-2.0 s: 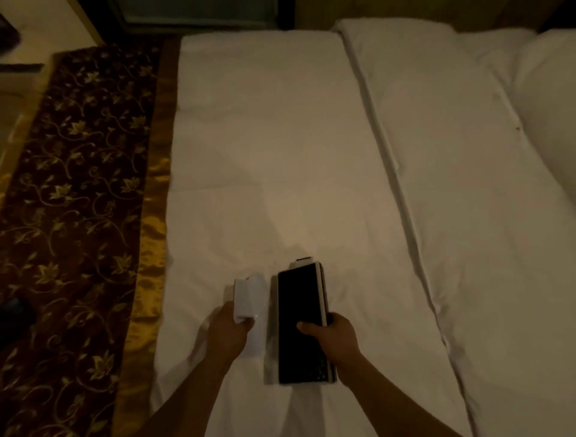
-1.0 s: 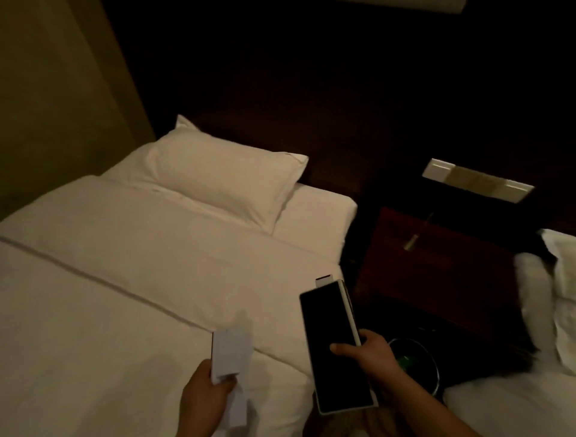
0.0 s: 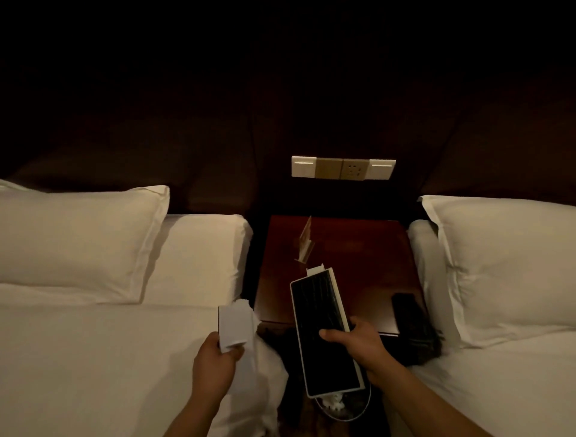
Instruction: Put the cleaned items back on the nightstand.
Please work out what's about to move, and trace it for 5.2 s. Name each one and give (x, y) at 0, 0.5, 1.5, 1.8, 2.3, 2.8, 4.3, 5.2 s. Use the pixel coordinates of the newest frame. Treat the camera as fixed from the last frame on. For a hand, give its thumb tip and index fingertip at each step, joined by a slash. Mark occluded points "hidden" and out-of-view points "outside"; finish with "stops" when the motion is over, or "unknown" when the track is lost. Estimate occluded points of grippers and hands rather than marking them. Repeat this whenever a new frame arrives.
black leather folder with remote control: (326, 332) (330, 292) (335, 293) (335, 292) (335, 292) (335, 292) (335, 292) (333, 286)
white tent card with green leaf: (238, 341) (273, 287) (288, 286) stops
acrylic sign stand with 39 advert: (305, 241) (305, 241) (305, 241) (305, 241) (307, 236) (303, 224) (294, 215) (299, 215)
left hand: (239, 347)/(235, 341) (274, 286)/(270, 281) (293, 280)/(285, 264) (301, 247)/(292, 233) (306, 250)/(312, 238) (297, 241)/(295, 225) (279, 223)/(276, 216) (327, 258)/(335, 268)
right hand: (319, 335)/(332, 324) (322, 285)/(331, 287) (333, 301)/(340, 282) (333, 304)/(339, 284) (307, 245)/(306, 234) (305, 227)/(305, 223) (308, 223)/(312, 212) (334, 268)/(336, 268)

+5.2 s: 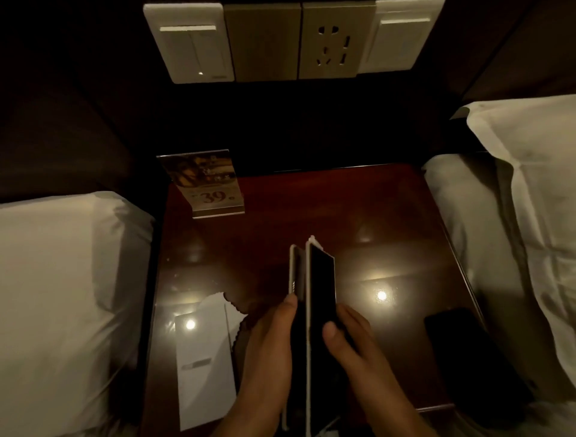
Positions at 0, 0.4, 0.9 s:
black leather folder with remote control: (313, 333) (324, 347) (320, 349)
left hand: (293, 297)/(314, 305) (327, 355)/(316, 315) (295, 318)/(278, 285)
right hand: (315, 324)/(315, 302) (323, 362)/(325, 321) (333, 340)/(332, 313)

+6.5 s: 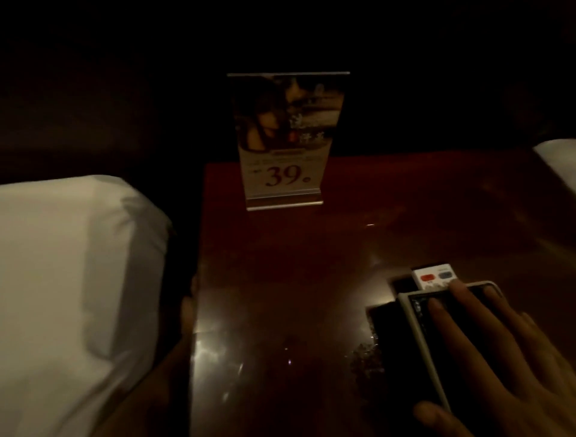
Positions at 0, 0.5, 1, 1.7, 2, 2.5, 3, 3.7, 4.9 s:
white tent card with green leaf: hidden hidden hidden (368, 384) outside outside (418, 250) (426, 156) (407, 159)
acrylic sign stand with 39 advert: (286, 140) (286, 140) (286, 140) (286, 140) (286, 140) (286, 140) (286, 140) (286, 140) (277, 156)

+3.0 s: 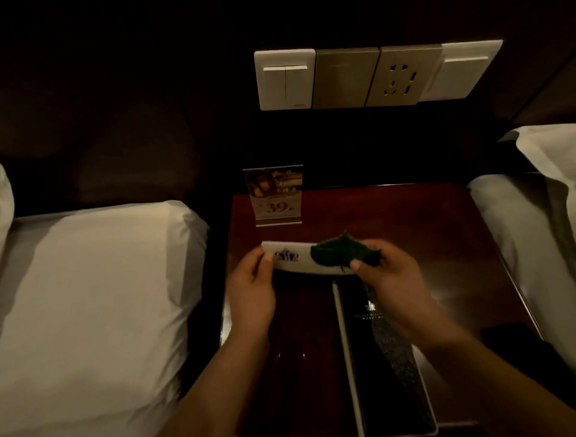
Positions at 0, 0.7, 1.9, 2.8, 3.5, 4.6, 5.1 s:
black leather folder with remote control: (383, 353) (383, 353) (383, 353) (383, 353) (383, 353) (299, 330) (299, 334)
white tent card with green leaf: (320, 256) (359, 199) (353, 197) stops
left hand: (268, 254)/(277, 246) (315, 201)/(311, 195) (250, 213)/(247, 202) (248, 210)/(249, 203) (270, 258)/(261, 238) (297, 374)/(277, 334) (274, 383)/(254, 343)
right hand: (353, 263)/(347, 251) (383, 200)/(387, 189) (377, 202)/(382, 179) (378, 198)/(379, 184) (402, 261)/(401, 243) (322, 368)/(325, 319) (287, 281)/(290, 250)

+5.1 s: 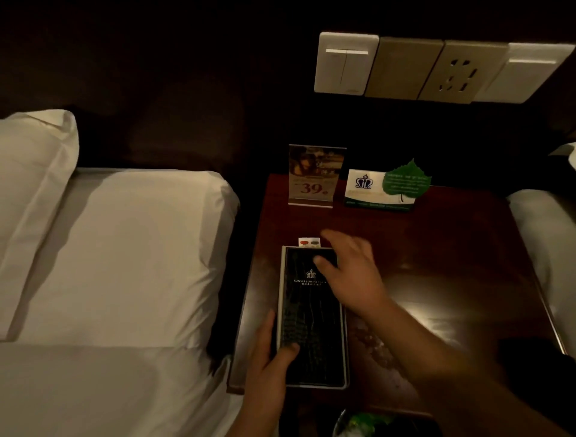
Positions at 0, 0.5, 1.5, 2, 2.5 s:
right hand: (316, 256)/(322, 229) (287, 251)/(297, 238) (334, 326)/(329, 305) (333, 331)/(342, 298) (335, 331)/(345, 301)

